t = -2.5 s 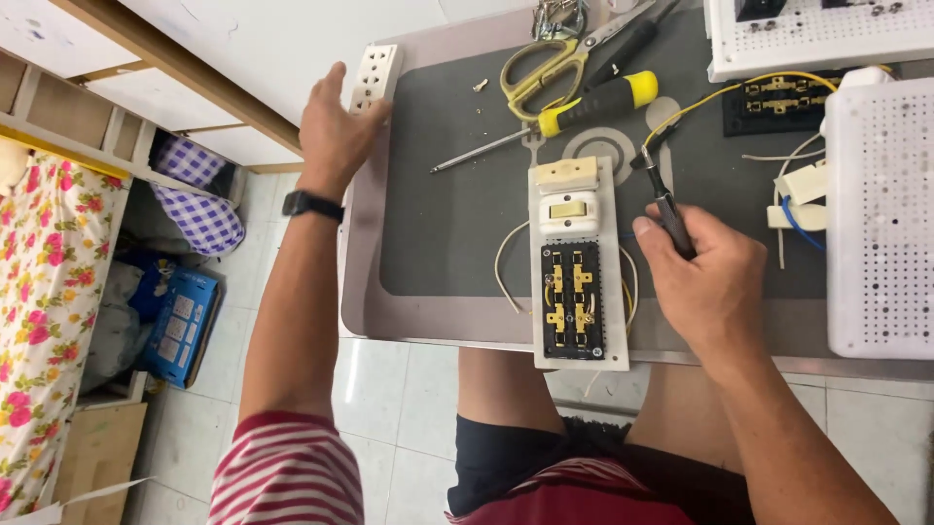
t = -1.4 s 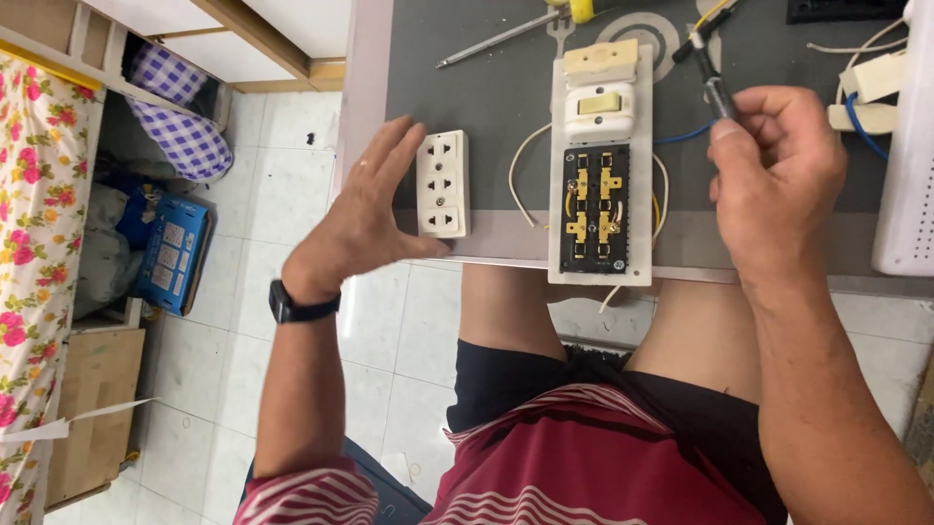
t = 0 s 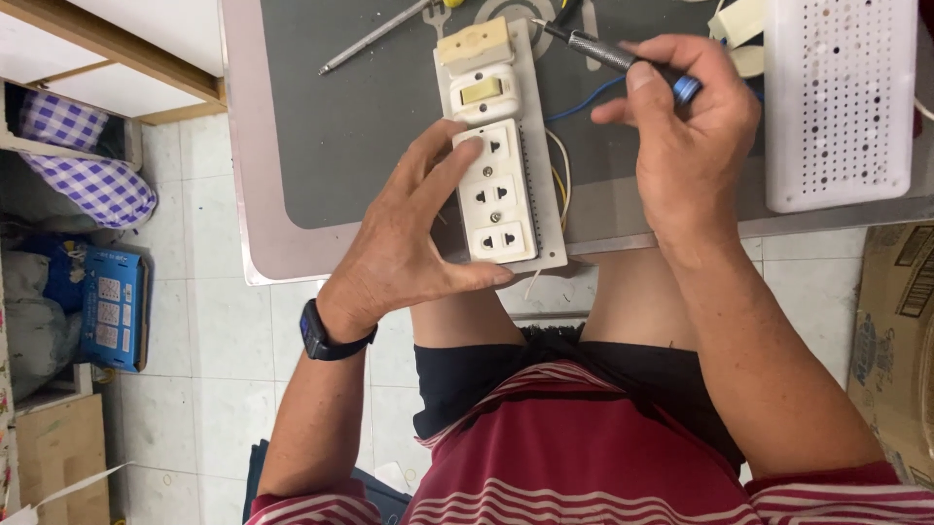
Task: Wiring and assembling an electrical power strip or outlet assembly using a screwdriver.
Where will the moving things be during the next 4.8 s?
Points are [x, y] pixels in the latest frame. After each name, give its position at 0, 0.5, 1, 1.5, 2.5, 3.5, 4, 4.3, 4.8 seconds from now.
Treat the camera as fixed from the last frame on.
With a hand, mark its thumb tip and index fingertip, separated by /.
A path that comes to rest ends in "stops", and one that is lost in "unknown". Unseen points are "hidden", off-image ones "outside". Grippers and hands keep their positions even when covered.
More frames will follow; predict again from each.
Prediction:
switchboard with switch, fuse and socket base: [501, 153] [505, 156] [504, 160] [504, 160] [440, 177] stops
black screwdriver with blue cap: [613, 58] [623, 77] [621, 76] [610, 69] [500, 147] [486, 111] [494, 130] [500, 141] [509, 163]
left hand: [511, 278]/[471, 138] [504, 273]/[483, 150] [515, 277]/[493, 162] [515, 277]/[504, 162] [515, 282]/[483, 127] [508, 282]/[479, 125] [506, 281]/[480, 143] [505, 281]/[485, 145] [511, 285]/[483, 128]
right hand: [639, 68]/[635, 58] [655, 54]/[682, 24] [666, 50]/[691, 13] [652, 52]/[676, 15] [506, 114]/[453, 70] [443, 125]/[499, 86] [463, 99]/[526, 103] [477, 104]/[525, 116] [501, 168]/[521, 145]

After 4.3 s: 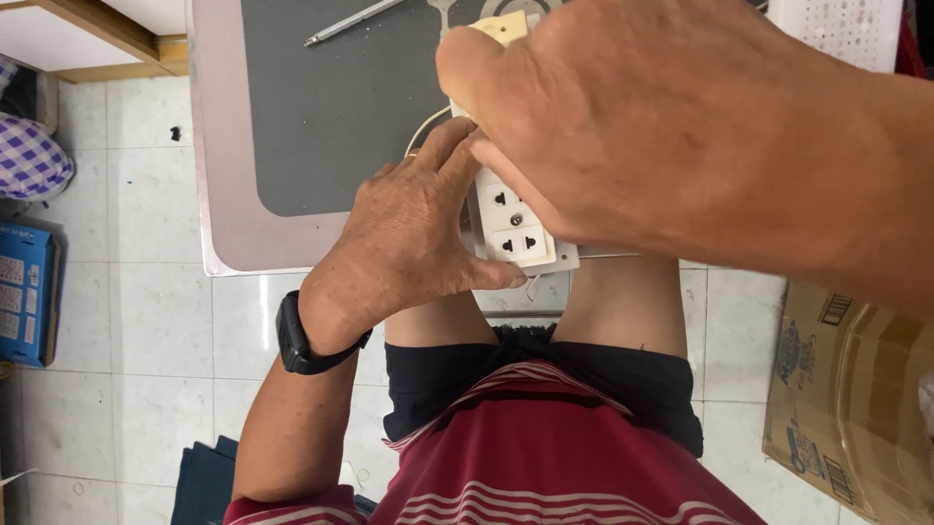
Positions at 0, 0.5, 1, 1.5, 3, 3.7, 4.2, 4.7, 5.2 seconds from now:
white three-outlet socket cover: [509, 200] [510, 194] [510, 194] [502, 197] [506, 186] [494, 192] [494, 188] [496, 201] [500, 199]
black screwdriver with blue cap: [547, 142] [560, 165] [556, 193] [528, 216] hidden hidden hidden [510, 215] hidden
left hand: [511, 284]/[502, 143] [516, 288]/[503, 124] [518, 286]/[503, 124] [527, 280]/[501, 128] [518, 286]/[506, 132] stops
right hand: [517, 100]/[575, 118] [548, 170]/[578, 148] [556, 200]/[572, 186] [497, 236]/[550, 209] [497, 207]/[598, 169] [515, 191]/[595, 170] [487, 214]/[597, 175] [521, 208]/[573, 191] [579, 222]/[647, 179]

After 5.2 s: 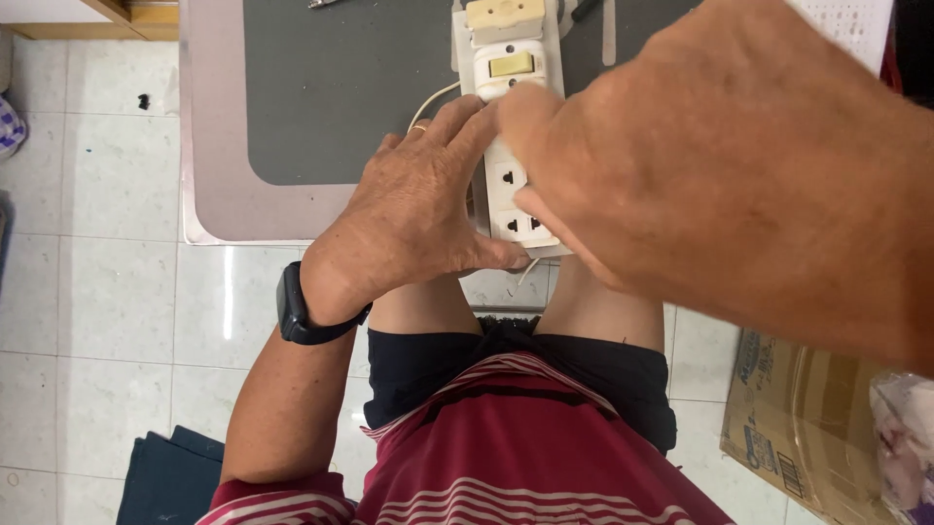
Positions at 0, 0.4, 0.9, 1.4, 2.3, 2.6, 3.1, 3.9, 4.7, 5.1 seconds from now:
white three-outlet socket cover: [511, 176] [499, 180] [495, 189] [517, 165] [256, 49] outside outside stops
switchboard with switch, fuse and socket base: [501, 149] [501, 149] [501, 149] [501, 149] [321, 44] outside outside outside stops
black screwdriver with blue cap: hidden hidden hidden [569, 174] [702, 106] [687, 111] [686, 116] [737, 199] [869, 160] [902, 176]
white perforated mounting board: [846, 29] [846, 29] [846, 29] [846, 29] [846, 29] [846, 29] [846, 29] [846, 29] [845, 74] [881, 69]
left hand: [519, 266]/[521, 112] [519, 268]/[517, 106] [520, 266]/[521, 114] [522, 267]/[518, 102] [236, 138]/[266, 73] outside outside [366, 183]/[364, 168] [370, 201]/[376, 176] [379, 156]/[361, 151]
right hand: [590, 202]/[658, 164] [589, 152]/[624, 174] [631, 149]/[607, 175] [558, 156]/[630, 162] [719, 133]/[702, 119] [710, 136]/[690, 125] [703, 140]/[685, 127] [701, 197]/[702, 191] [774, 176]/[902, 79] [795, 174]/outside

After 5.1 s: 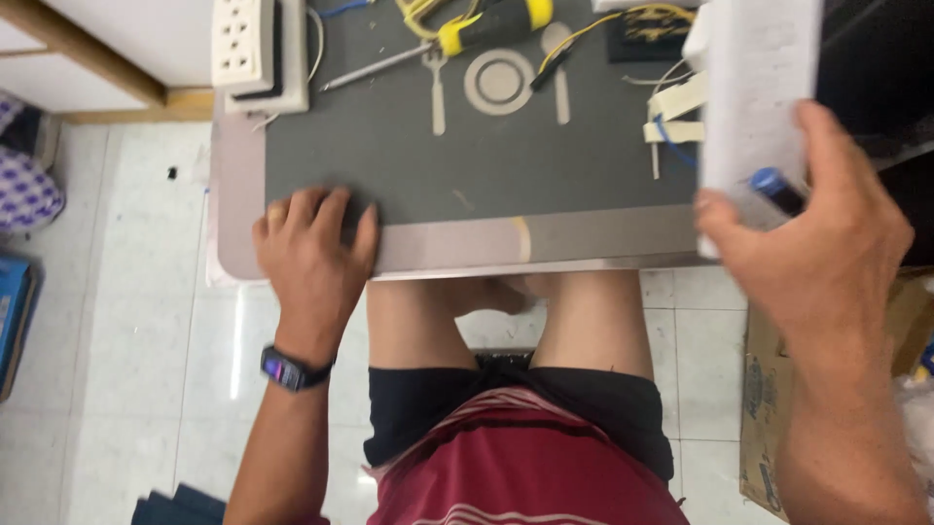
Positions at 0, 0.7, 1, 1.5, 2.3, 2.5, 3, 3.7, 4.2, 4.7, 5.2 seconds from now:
black screwdriver with blue cap: [785, 198] [658, 363] [720, 486] [727, 449] [693, 258] [703, 254] [707, 246] [664, 118] [584, 48] [578, 45] [573, 58]
white perforated mounting board: [756, 117] [509, 159] [494, 152] [487, 157] [491, 183] stops
cream fuse holder with wires: [680, 96] [680, 96] [680, 96] [680, 96] [672, 92] [706, 51] [711, 60] [605, 1] outside outside outside
left hand: [364, 206]/[349, 202] [562, 289]/[556, 231] [571, 281]/[576, 244] [558, 290]/[562, 258] [679, 112]/[660, 85] [705, 77]/[697, 50] [673, 67]/[724, 19] [577, 44]/outside outside outside outside
right hand: [706, 202]/[793, 110] [637, 307]/[628, 271] [684, 315]/[636, 300] [880, 345]/[712, 364] [724, 202]/[626, 219] [729, 207]/[633, 221] [702, 204]/[632, 224] [605, 125]/[607, 108] [542, 41]/[524, 64] [542, 38]/[528, 59] [537, 59]/[522, 77]

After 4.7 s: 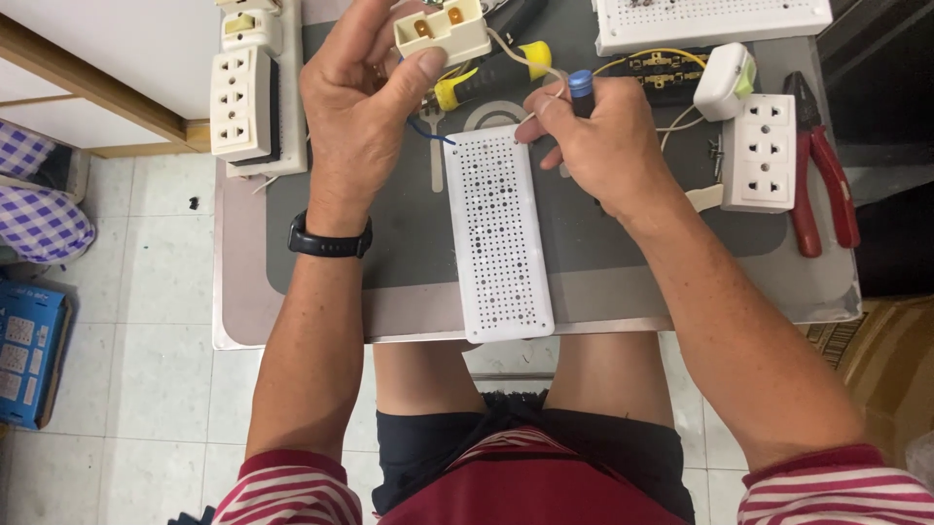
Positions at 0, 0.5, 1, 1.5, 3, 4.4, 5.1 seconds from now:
black screwdriver with blue cap: [584, 105] [580, 116] [585, 121] [576, 136] [564, 360] [630, 489] [669, 481]
white perforated mounting board: [498, 233] [498, 233] [498, 233] [498, 233] [520, 209] [531, 512] [568, 518]
cream fuse holder with wires: [442, 34] [455, 39] [483, 37] [481, 57] [451, 48] [448, 408] [526, 421]
left hand: [435, 56]/outside [450, 55]/[437, 3] [474, 51]/outside [467, 79]/[449, 11] [441, 52]/[389, 80] [501, 412]/[507, 382] [558, 432]/[598, 400]
right hand: [546, 100]/[532, 120] [541, 118]/[526, 133] [551, 121]/[544, 159] [552, 144]/[543, 174] [543, 309]/[516, 263] [543, 458]/[535, 409] [608, 448]/[588, 433]

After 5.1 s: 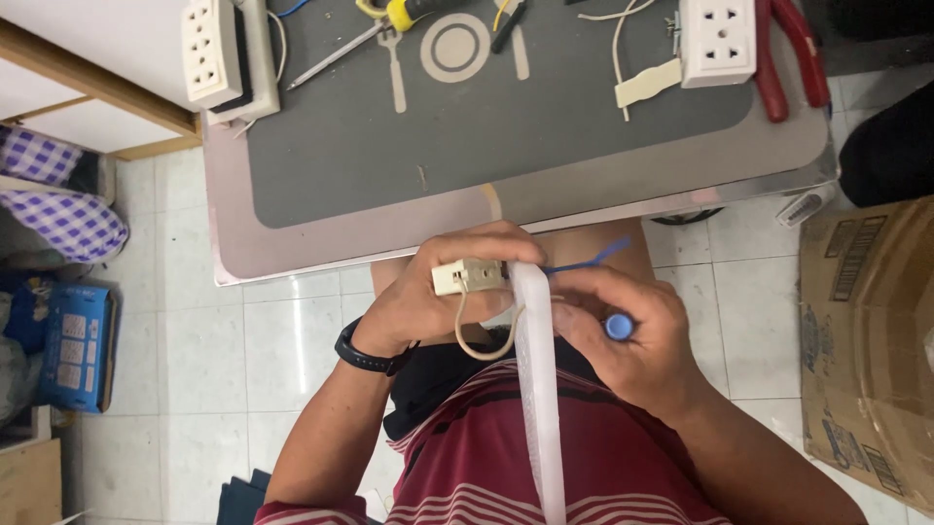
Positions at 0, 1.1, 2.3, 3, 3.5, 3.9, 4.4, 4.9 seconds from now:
black screwdriver with blue cap: [617, 327] [683, 321] [578, 303] [575, 297] [565, 296] [566, 300] [567, 300] [569, 312]
white perforated mounting board: [539, 391] [518, 402] [491, 227] [493, 218] [493, 222] [493, 220] [495, 223] [495, 239]
cream fuse holder with wires: [468, 276] [486, 295] [452, 163] [451, 153] [463, 150] [456, 156] [461, 151] [468, 143]
left hand: [513, 299]/[543, 259] [518, 325]/[523, 260] [466, 183]/[452, 132] [452, 165]/[439, 137] [462, 166]/[454, 134] [452, 168]/[445, 135] [458, 162]/[448, 132] [467, 155]/[462, 135]
right hand: [558, 305]/[540, 295] [642, 296]/[636, 294] [535, 302]/[519, 279] [532, 292]/[517, 270] [527, 288]/[513, 277] [527, 291]/[518, 276] [529, 293]/[517, 285] [529, 301]/[515, 290]

